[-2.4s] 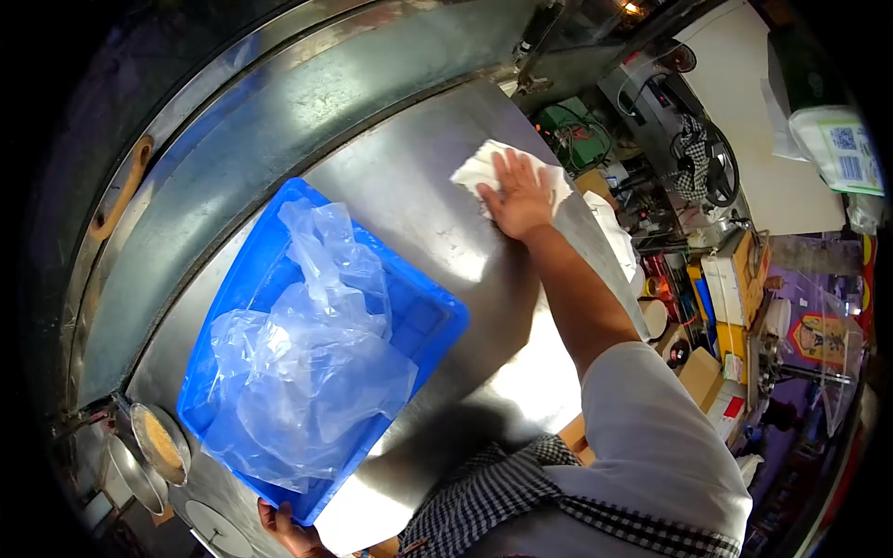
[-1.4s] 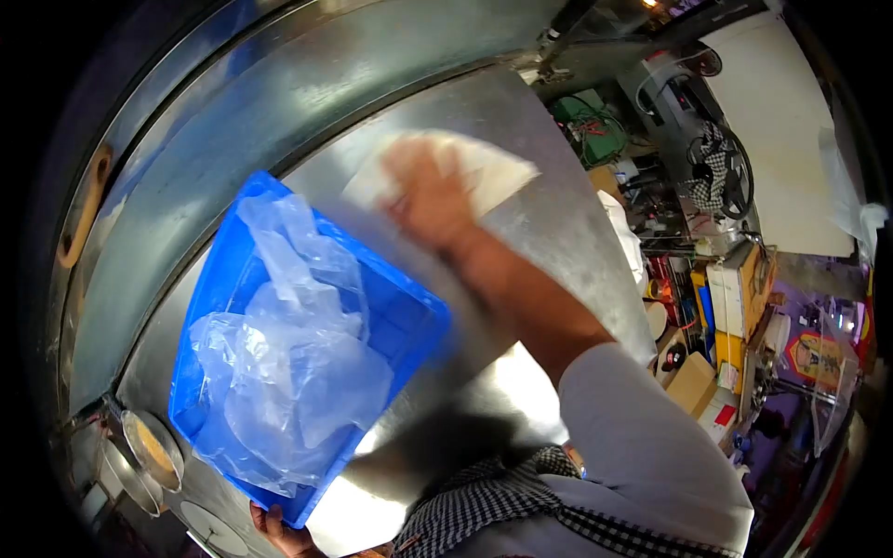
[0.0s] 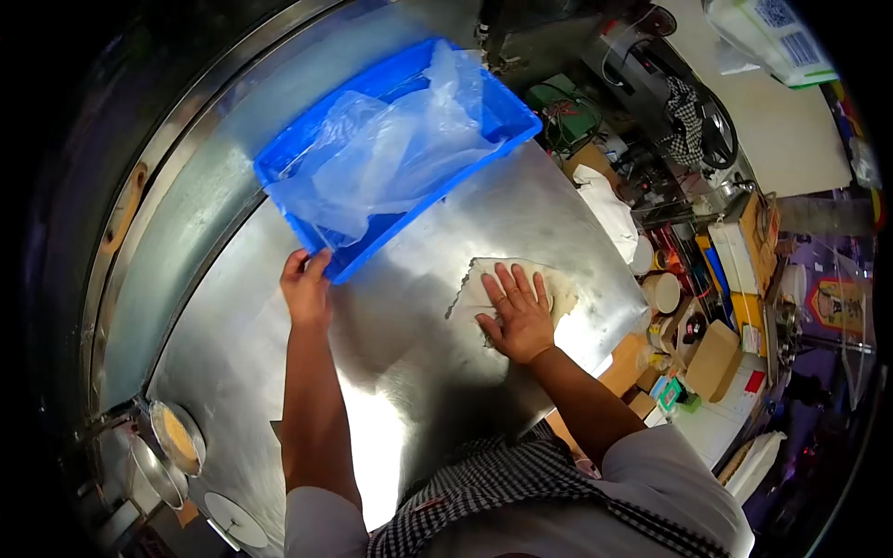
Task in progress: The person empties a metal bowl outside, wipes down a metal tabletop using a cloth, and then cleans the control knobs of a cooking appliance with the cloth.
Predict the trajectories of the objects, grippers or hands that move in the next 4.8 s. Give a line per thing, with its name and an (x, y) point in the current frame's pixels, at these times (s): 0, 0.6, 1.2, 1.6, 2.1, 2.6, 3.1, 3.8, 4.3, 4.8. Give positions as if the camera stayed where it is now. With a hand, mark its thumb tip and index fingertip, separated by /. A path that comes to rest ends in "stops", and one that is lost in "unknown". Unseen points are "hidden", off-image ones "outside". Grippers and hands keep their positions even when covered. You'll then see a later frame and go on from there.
blue plastic tray with clear plastic liner: (391, 153) (381, 135) stops
white wiping cloth: (511, 296) (496, 295) (296, 298) (204, 295) (232, 254) (266, 361) (247, 507) (260, 523) (272, 505) (299, 530)
left hand: (321, 253)/(314, 250) (272, 410)/(258, 406) (242, 443)/(225, 439) (234, 430)/(218, 426) (235, 431)/(219, 428) (228, 463)/(219, 456) (255, 531)/(253, 525) (268, 554)/(263, 550) outside outside
right hand: (483, 318)/(489, 277) (464, 314)/(473, 271) (280, 321)/(272, 282) (190, 327)/(182, 299) (220, 274)/(216, 241) (256, 368)/(249, 348) (252, 514)/(238, 503) (281, 536)/(265, 529) (286, 513)/(268, 509) (320, 540)/(303, 538)

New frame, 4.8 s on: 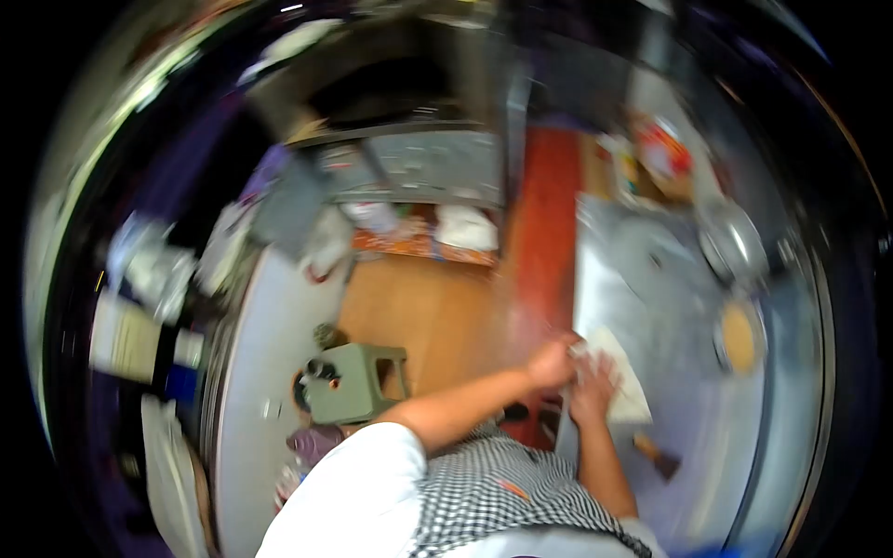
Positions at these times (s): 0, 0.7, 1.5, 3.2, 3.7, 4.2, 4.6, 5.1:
white wiping cloth: (606, 377) (626, 337) (644, 395) hidden hidden (620, 359) (634, 354) (644, 344)
left hand: (583, 359)/(579, 344) (636, 357)/(656, 333) (643, 420)/(671, 407) unknown
right hand: (577, 376)/(591, 356) (627, 426)/(636, 422) (570, 543)/(572, 541) unknown

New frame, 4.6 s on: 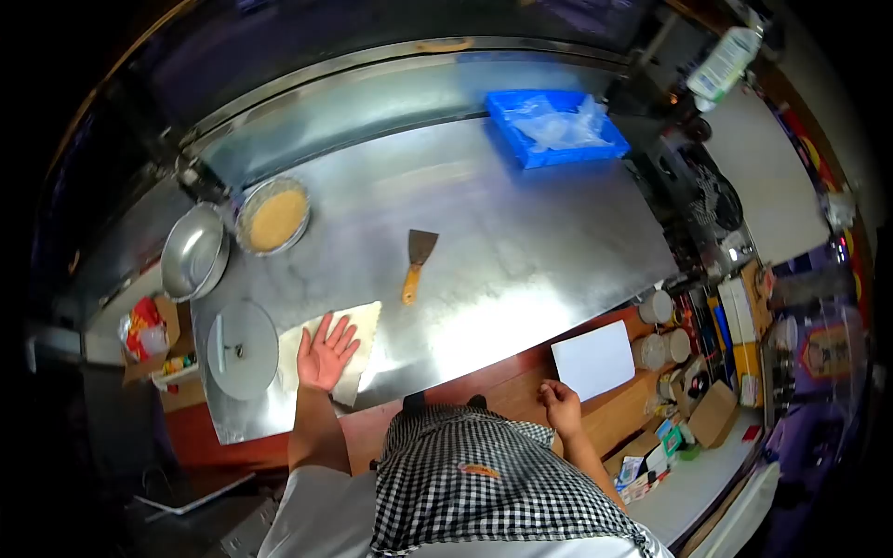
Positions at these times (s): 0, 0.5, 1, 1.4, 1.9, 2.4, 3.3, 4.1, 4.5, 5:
white wiping cloth: (332, 350) (318, 339) (319, 344) (316, 360) (306, 378) (306, 378) (258, 417) (224, 382) (214, 327) (213, 315)
round metal press with handle: (241, 350) (241, 350) (241, 350) (241, 350) (241, 350) (249, 337) (319, 289) stops
left hand: (306, 328)/(332, 314) (308, 332)/(298, 322) (339, 357)/(313, 333) (332, 381)/(322, 361) (259, 389)/(244, 381) (237, 342)/(230, 335) (253, 416)/(228, 420) (201, 374)/(205, 386) (194, 315)/(199, 327) (193, 305)/(200, 317)
right hand: (545, 387)/(543, 385) (535, 379)/(536, 376) (526, 383)/(527, 381) (520, 387)/(521, 386) (505, 383)/(507, 380) (507, 386)/(507, 388) (477, 377)/(478, 380) (445, 399)/(447, 397) (437, 424)/(438, 428) (454, 435)/(453, 436)

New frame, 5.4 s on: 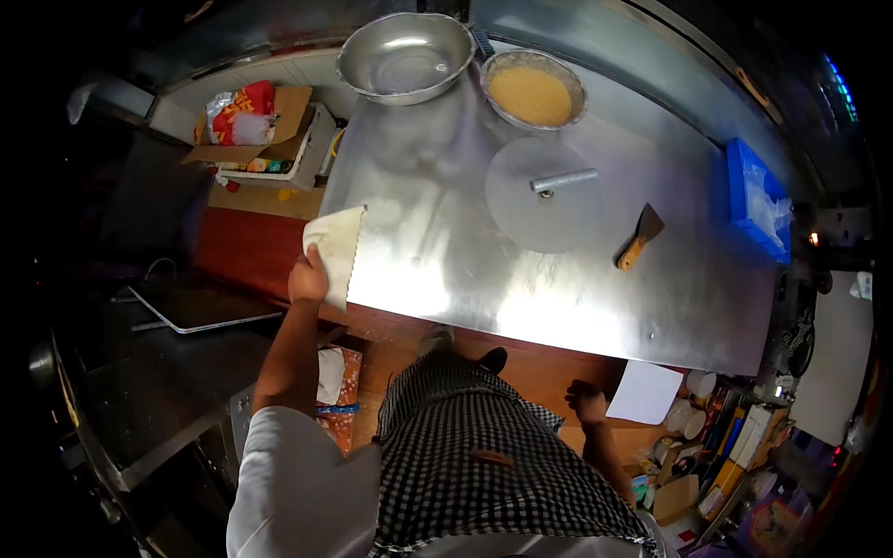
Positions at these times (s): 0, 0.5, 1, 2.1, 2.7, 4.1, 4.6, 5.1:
white wiping cloth: (333, 248) (365, 275) (453, 300) (461, 302) (530, 327) (652, 349) (688, 360) (716, 361)
left hand: (314, 244)/(309, 257) (369, 279)/(330, 281) (471, 314)/(429, 302) (480, 325)/(436, 299) (519, 349)/(514, 334) (672, 348)/(681, 337) (692, 330)/(701, 318) (706, 331)/(717, 312)
right hand: (573, 388)/(570, 392) (583, 431)/(580, 434) (586, 418)/(581, 416) (575, 418)/(571, 415) (546, 343)/(530, 340) (678, 352)/(663, 363) (712, 362)/(695, 369) (736, 366)/(723, 376)

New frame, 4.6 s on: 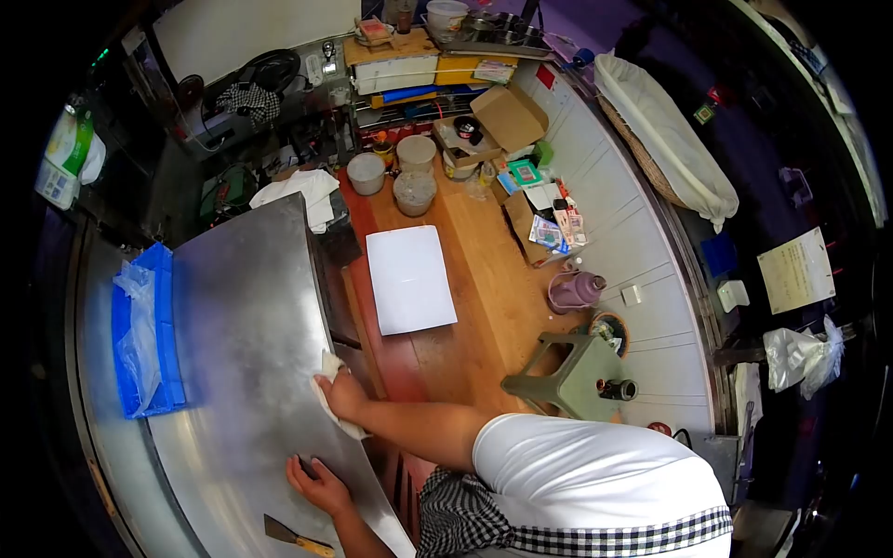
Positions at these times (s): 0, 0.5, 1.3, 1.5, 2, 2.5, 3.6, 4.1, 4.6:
white wiping cloth: (339, 393) (315, 315) (302, 212) (283, 208) (210, 240) (184, 252) (306, 261) (319, 335) (239, 411)
left hand: (312, 464)/(294, 457) (298, 440)/(271, 437) (227, 358)/(208, 362) (227, 356)/(207, 361) (226, 357)/(206, 362) (224, 354)/(204, 358) (227, 364)/(208, 370) (258, 446)/(238, 450) (320, 531)/(307, 541)
right hand: (317, 376)/(341, 366) (298, 295)/(324, 286) (280, 190)/(301, 192) (257, 190)/(280, 193) (192, 232)/(209, 230) (170, 247)/(183, 243) (288, 260)/(293, 246) (294, 332)/(304, 332) (219, 415)/(226, 412)

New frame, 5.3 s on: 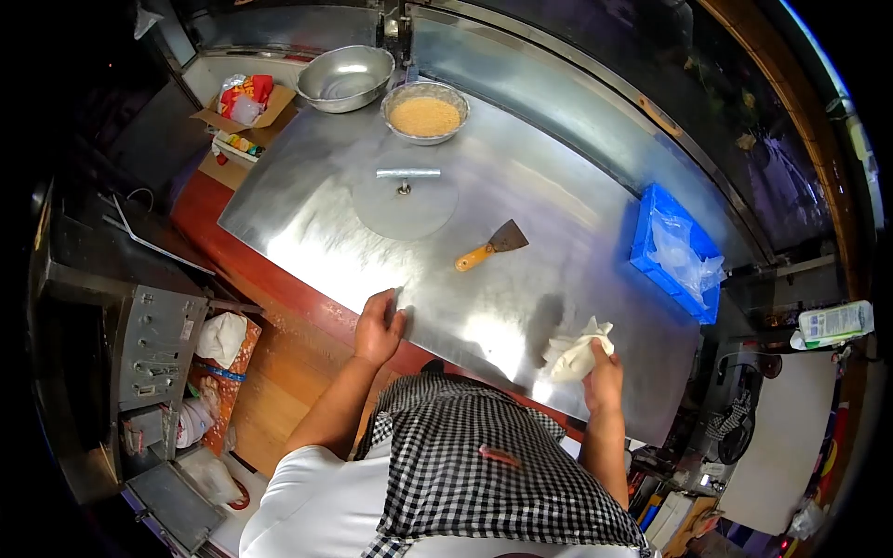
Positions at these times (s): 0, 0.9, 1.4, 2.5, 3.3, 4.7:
white wiping cloth: (578, 350) (559, 332) (566, 331) (594, 474) outside (164, 491)
left hand: (400, 313)/(392, 292) (518, 345)/(523, 324) (556, 363)/(568, 345) (623, 456)/(618, 461) outside (148, 500)/(149, 498)
right hand: (596, 342)/(592, 338) (584, 417)/(578, 413) (558, 476)/(552, 477) (448, 511)/(443, 510) outside (166, 493)/(180, 502)

